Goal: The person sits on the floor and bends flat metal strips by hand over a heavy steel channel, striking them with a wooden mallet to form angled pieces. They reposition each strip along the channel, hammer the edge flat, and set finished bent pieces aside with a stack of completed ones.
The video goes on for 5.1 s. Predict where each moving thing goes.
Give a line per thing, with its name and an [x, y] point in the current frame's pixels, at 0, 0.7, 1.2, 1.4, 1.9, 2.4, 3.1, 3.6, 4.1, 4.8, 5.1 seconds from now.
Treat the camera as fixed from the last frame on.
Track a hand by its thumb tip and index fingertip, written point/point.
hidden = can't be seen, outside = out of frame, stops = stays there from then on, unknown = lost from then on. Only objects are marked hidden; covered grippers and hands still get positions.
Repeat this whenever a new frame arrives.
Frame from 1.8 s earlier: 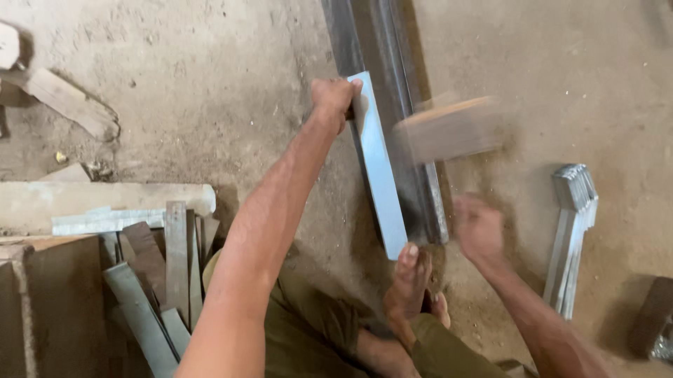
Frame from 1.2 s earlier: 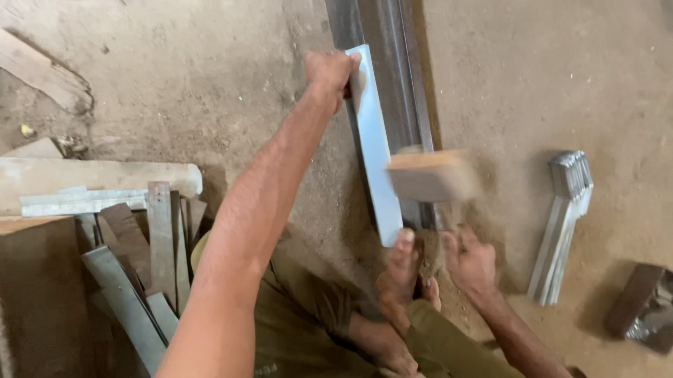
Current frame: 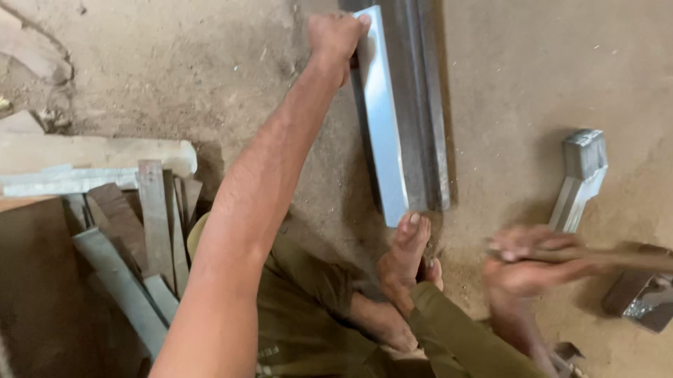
shiny metal strip: [383, 118] [381, 119] [381, 118] [382, 118] [381, 118] [380, 118] [379, 118] [362, 74] [363, 76] [364, 73] [520, 151]
wooden mallet: [626, 259] [485, 97] [455, 77] [649, 105] outside outside [520, 22] [635, 235] [487, 114] [489, 154] [496, 146]
left hand: [369, 13]/[360, 22] [365, 16]/[359, 25] [367, 17]/[360, 23] [365, 15]/[360, 22] [367, 12]/[360, 22] [365, 12]/[359, 22] [379, 79]/[373, 71] [374, 129]/[369, 115] [376, 130]/[370, 117] [377, 130]/[372, 112] [439, 109]/[466, 101]
right hand: [574, 254]/[539, 241] [509, 172]/[478, 184] [463, 152]/[460, 162] [507, 143]/[470, 158] [502, 113]/[474, 129] [476, 82]/[461, 111] [476, 115]/[459, 141] [566, 206]/[528, 198] [479, 200]/[470, 213] [471, 230]/[470, 237] [540, 202]/[481, 193]

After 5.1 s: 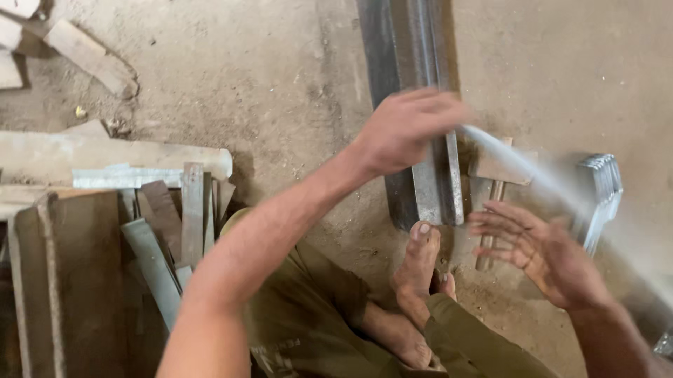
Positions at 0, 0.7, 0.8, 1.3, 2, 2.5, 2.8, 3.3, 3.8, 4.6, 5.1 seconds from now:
shiny metal strip: [526, 168] [486, 51] [412, 54] [397, 79] [399, 75] [405, 127] [407, 127] stops
wooden mallet: [501, 168] [501, 168] [501, 168] [512, 181] [529, 198] [463, 159] outside outside outside [668, 114] outside
left hand: [453, 130]/[476, 122] [436, 104]/[434, 89] [413, 75]/[405, 55] [398, 84]/[392, 69] [398, 89]/[393, 71] [411, 144]/[401, 130] [409, 145]/[398, 132] [410, 144]/[401, 131] [411, 145]/[403, 125] [401, 37]/[391, 42] [394, 37]/[387, 37]
right hand: [549, 219]/[493, 211] [460, 173]/[478, 153] [475, 198]/[505, 179] [485, 251]/[492, 246] [482, 252]/[478, 258] [464, 229]/[467, 237] [521, 184]/[509, 181] [499, 112]/[492, 120] [485, 134]/[492, 139] [576, 226]/[554, 213] [593, 233]/[565, 213]

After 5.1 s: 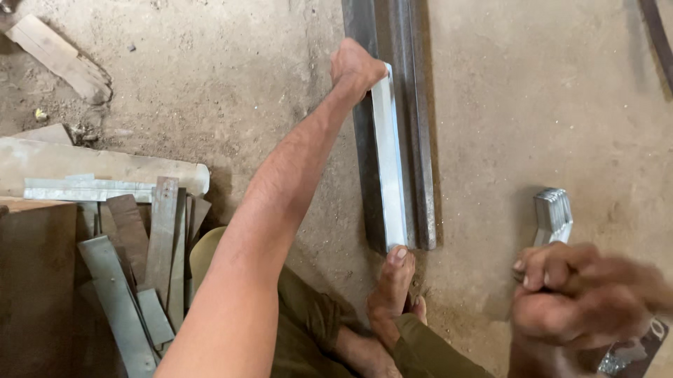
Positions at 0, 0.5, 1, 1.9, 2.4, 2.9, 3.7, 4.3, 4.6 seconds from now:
shiny metal strip: [389, 155] [388, 156] [387, 154] [386, 151] [386, 153] [381, 134] [466, 263] [472, 199] [245, 196]
wooden mallet: [641, 289] [460, 183] [608, 207] [633, 365] [580, 248] [518, 258] [505, 258] [505, 258] [461, 249]
left hand: [376, 70]/[370, 69] [382, 68]/[367, 66] [381, 70]/[359, 58] [376, 78]/[362, 73] [387, 130]/[372, 121] [383, 113]/[374, 105] [457, 255]/[478, 251] [461, 207]/[466, 206] [323, 199]/[322, 191]
right hand: [550, 265]/[526, 245] [466, 247]/[464, 243] [529, 300]/[516, 290] [560, 325]/[545, 315] [509, 297]/[499, 298] [466, 298]/[464, 297] [413, 217]/[408, 222] [414, 228]/[420, 212] [454, 271]/[468, 259]

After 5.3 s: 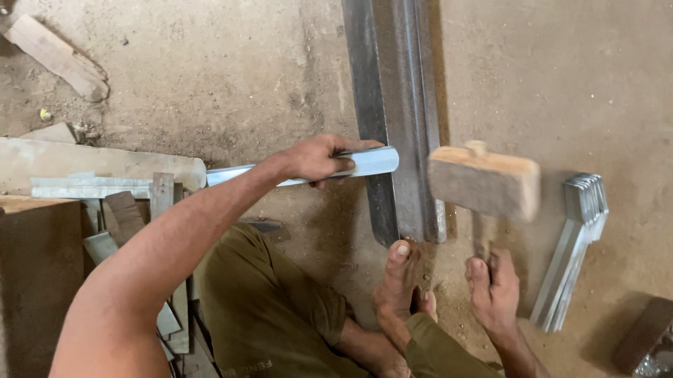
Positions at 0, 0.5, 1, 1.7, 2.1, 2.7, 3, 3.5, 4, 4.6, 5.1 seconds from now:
shiny metal strip: [300, 171] [300, 169] [301, 170] [302, 168] [302, 167] [297, 174] [331, 246] [342, 162] stops
wooden mallet: [484, 185] [438, 149] [591, 272] outside [656, 268] [499, 153] [510, 161] [510, 161] [510, 161] [454, 159] [405, 154]
left hand: [352, 170]/[376, 146] [352, 167]/[379, 146] [352, 167]/[381, 148] [351, 165]/[381, 145] [355, 164]/[384, 143] [356, 173]/[389, 154] [391, 252]/[408, 240] [359, 164]/[372, 145] [361, 161]/[376, 141] stops
right hand: [479, 255]/[481, 243] [450, 230]/[439, 219] [507, 287]/[499, 258] [577, 296]/[546, 266] [543, 249]/[507, 244] [475, 217]/[464, 226] [445, 243]/[438, 244] [437, 141]/[429, 144] [470, 206]/[507, 193] [451, 247]/[454, 242] [451, 241]/[466, 246]

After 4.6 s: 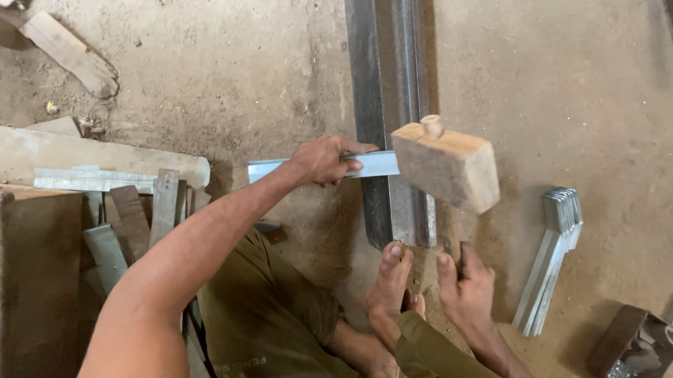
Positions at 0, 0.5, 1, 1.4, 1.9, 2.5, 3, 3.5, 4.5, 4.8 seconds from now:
shiny metal strip: [342, 166] [342, 165] [346, 164] [347, 163] [316, 167] [405, 232] hidden hidden hidden hidden
wooden mallet: [446, 169] [401, 163] [604, 109] [497, 133] [590, 194] [458, 157] stops
stack of bent metal strips: [551, 252] [551, 252] [551, 252] [551, 252] [551, 252] [551, 252] [590, 286] outside [623, 253] [645, 304]
left hand: [359, 170]/[373, 153] [360, 169]/[375, 151] [361, 167]/[371, 152] [356, 164]/[367, 151] [317, 171]/[328, 159] [381, 223]/[391, 225] [370, 360]/[381, 340] outside [403, 208]/[398, 184] [392, 228]/[390, 194]
right hand: [441, 252]/[443, 248] [440, 247]/[454, 252] [509, 238]/[507, 221] [476, 223]/[467, 245] [470, 241]/[454, 250] [445, 235]/[445, 214] [537, 231]/[561, 230] [393, 253]/[381, 256] [516, 237]/[541, 228] [535, 278]/[560, 266]

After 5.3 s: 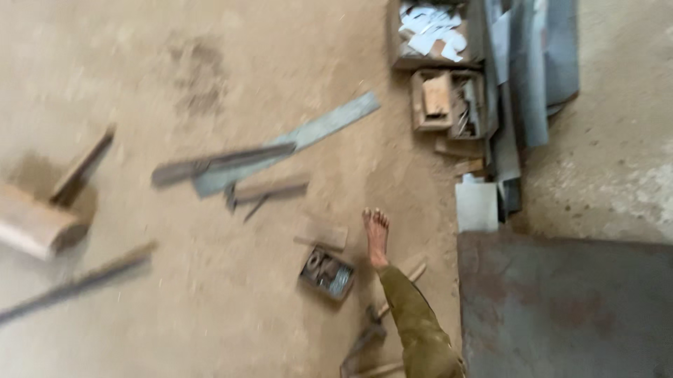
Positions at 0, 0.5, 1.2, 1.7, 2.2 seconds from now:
stack of bent metal strips: [365, 259] [473, 154] [431, 22] [424, 45] [424, 45]
left hand: [313, 350]/[304, 345] [382, 234]/[375, 235] [374, 55]/[369, 56] [461, 122]/[452, 130] [450, 117]/[444, 122]
right hand: [451, 370]/[464, 353] [468, 173]/[469, 160] [406, 46]/[401, 45] [413, 66]/[407, 47] [376, 125]/[371, 118]

